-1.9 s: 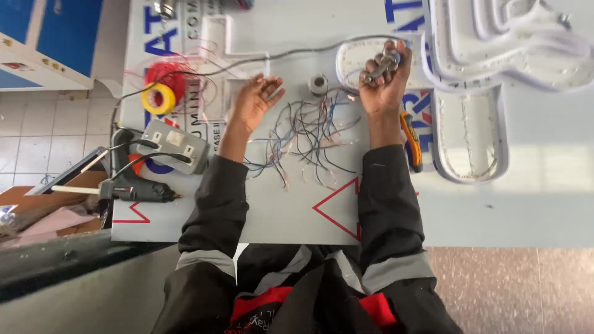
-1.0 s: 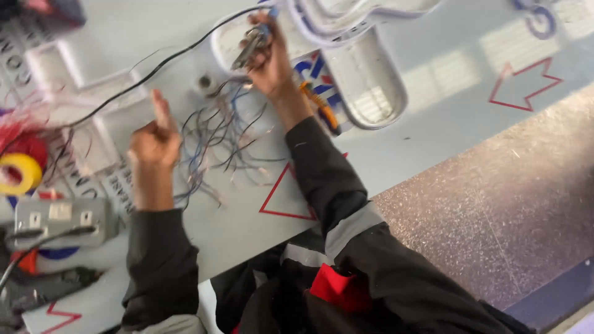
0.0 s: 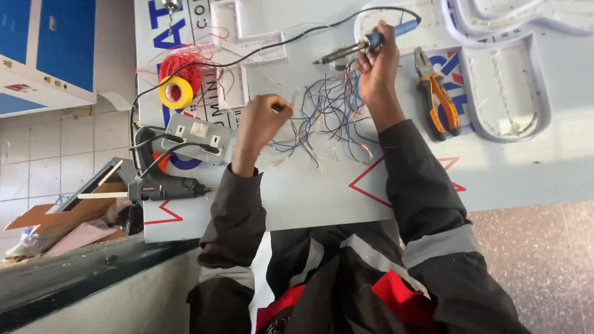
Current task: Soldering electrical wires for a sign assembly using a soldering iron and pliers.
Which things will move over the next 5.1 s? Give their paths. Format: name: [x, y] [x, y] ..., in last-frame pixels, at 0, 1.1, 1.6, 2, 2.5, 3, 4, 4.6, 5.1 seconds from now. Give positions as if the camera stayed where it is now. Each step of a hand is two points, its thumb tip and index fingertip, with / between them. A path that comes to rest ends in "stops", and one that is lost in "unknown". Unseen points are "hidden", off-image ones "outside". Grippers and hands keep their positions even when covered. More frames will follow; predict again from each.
blue-handled soldering iron: [368, 44] [307, 50] [300, 57] [345, 36] [387, 38] [413, 40] [400, 59] [395, 67] [393, 67]
short black wire: hidden hidden hidden hidden hidden hidden hidden [335, 178] [329, 167]
left hand: [293, 112]/[292, 115] [295, 90]/[304, 94] [287, 94]/[282, 98] [278, 102]/[278, 88] [296, 102]/[300, 103] [315, 112]/[317, 93] [330, 137]/[333, 140] [344, 145]/[336, 147] [337, 141]/[337, 144]
right hand: [379, 26]/[372, 41] [302, 80]/[315, 58] [296, 78]/[304, 62] [327, 49]/[342, 35] [354, 34]/[371, 17] [410, 26]/[388, 57] [408, 38]/[398, 51] [404, 41]/[397, 51] [400, 43]/[392, 56]

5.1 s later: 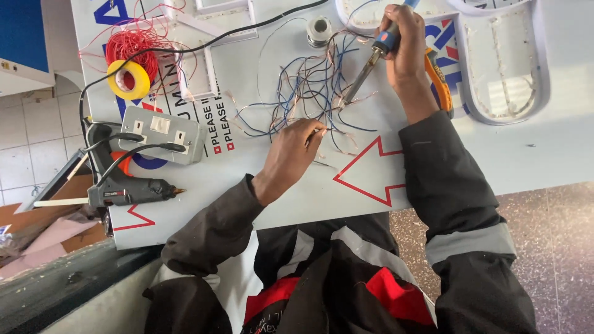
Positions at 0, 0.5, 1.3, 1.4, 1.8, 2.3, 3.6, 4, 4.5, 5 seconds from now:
blue-handled soldering iron: [384, 43] [377, 50] [372, 53] [372, 53] [372, 54] [372, 56] [385, 46] [390, 41] [408, 15] [422, 6]
short black wire: [314, 161] [310, 167] [310, 167] [310, 167] [310, 167] [310, 166] [300, 163] [303, 171] [308, 183] [374, 85]
left hand: [321, 131]/[322, 134] [324, 133]/[322, 135] [324, 131]/[322, 134] [324, 131]/[322, 134] [323, 131]/[321, 133] [322, 131]/[319, 133] [310, 128]/[310, 130] [242, 91]/[244, 96] [316, 157]/[326, 152] [339, 94]/[341, 102]
right hand: [393, 12]/[382, 28] [380, 21]/[374, 35] [373, 27]/[370, 38] [373, 27]/[369, 38] [373, 27]/[371, 43] [373, 27]/[370, 45] [389, 19]/[385, 25] [399, 9]/[392, 24] outside/[429, 18] outside/[450, 10]

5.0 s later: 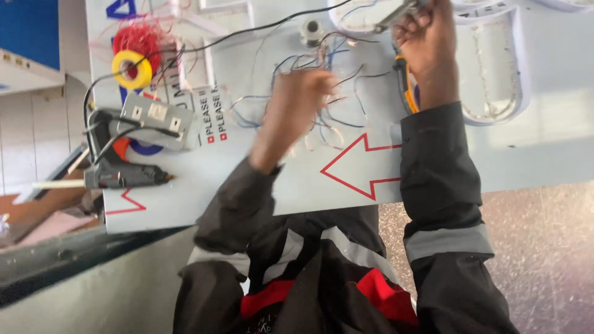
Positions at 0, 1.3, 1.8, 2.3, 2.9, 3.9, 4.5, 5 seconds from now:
blue-handled soldering iron: [407, 9] [386, 18] [384, 17] [371, 29] outside hidden outside outside
orange and black pliers: [405, 79] [405, 79] [405, 79] [405, 79] [405, 79] [401, 68] [341, 66] [293, 79]
short black wire: hidden hidden hidden hidden hidden [272, 79] [267, 86] [257, 77]
left hand: [326, 84]/[328, 92] [279, 166]/[275, 166] [294, 129]/[297, 132] [302, 129]/[301, 132] [306, 127]/[302, 132] [291, 87]/[297, 98] [268, 73]/[283, 79] [260, 69]/[268, 67]
right hand: outside/[432, 13] [391, 13]/[396, 10] outside/[389, 21] [381, 4]/[370, 21] outside [404, 58]/[437, 54] [347, 28]/[338, 49] [287, 92]/[289, 84]

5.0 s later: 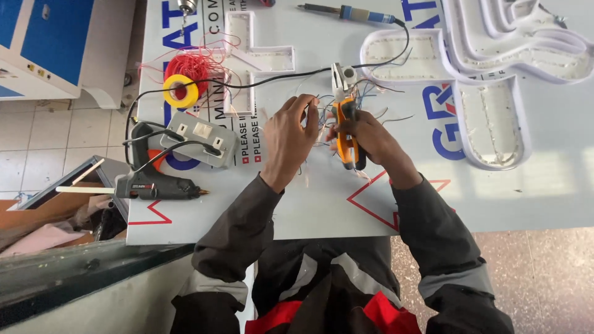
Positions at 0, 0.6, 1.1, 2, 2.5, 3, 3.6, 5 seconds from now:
orange and black pliers: [345, 116] [334, 116] [329, 112] [351, 90] [467, 107] [469, 117] stops
short black wire: [308, 111] [311, 113] [312, 114] [297, 73] [304, 114] [307, 79] [304, 89] [317, 113]
left hand: [313, 105]/[319, 104] [316, 107]/[317, 106] [317, 108]/[317, 110] [309, 86]/[316, 83] [301, 121]/[304, 123] [312, 93]/[314, 96] [304, 89]/[307, 93] [332, 116]/[333, 116]
right hand: [328, 126]/[326, 120] [331, 135]/[332, 133] [331, 133]/[331, 128] [343, 94]/[353, 97] [442, 94]/[459, 104] [361, 120]/[367, 103] [332, 114]/[332, 114] [343, 101]/[342, 108]

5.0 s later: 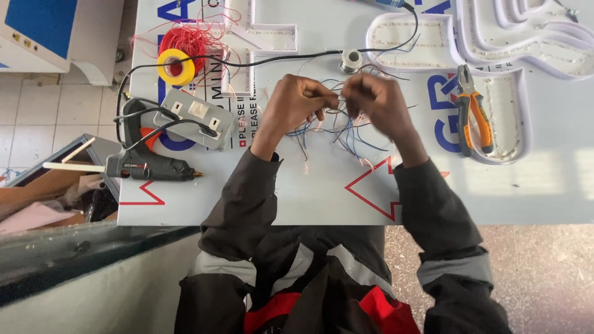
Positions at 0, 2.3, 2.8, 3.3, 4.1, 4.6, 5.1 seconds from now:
blue-handled soldering iron: [382, 2] hidden hidden [398, 66] [393, 69] [394, 69] hidden
short black wire: [320, 97] [295, 128] [296, 126] [294, 129] stops
left hand: [335, 101]/[336, 101] [340, 138]/[341, 138] [341, 132]/[342, 133] [340, 134]/[340, 138] [340, 134]/[340, 137] [340, 134]/[340, 137] [338, 128]/[337, 132]

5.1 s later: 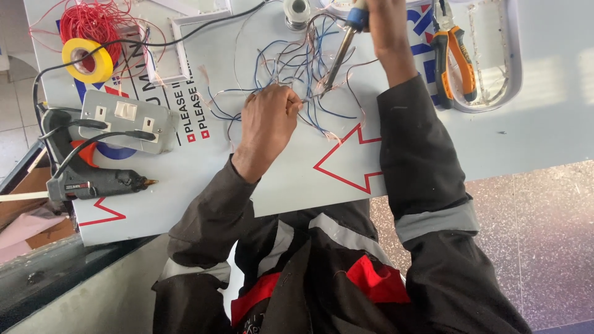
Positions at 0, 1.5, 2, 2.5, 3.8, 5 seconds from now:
blue-handled soldering iron: hidden [380, 0] hidden hidden outside outside
short black wire: [246, 111] [338, 67] stops
left hand: [296, 103]/[296, 109] [285, 113]/[286, 118] [267, 118]/[247, 125] [266, 81]/[258, 79] [277, 97]/[285, 98] [251, 47]/[256, 47]

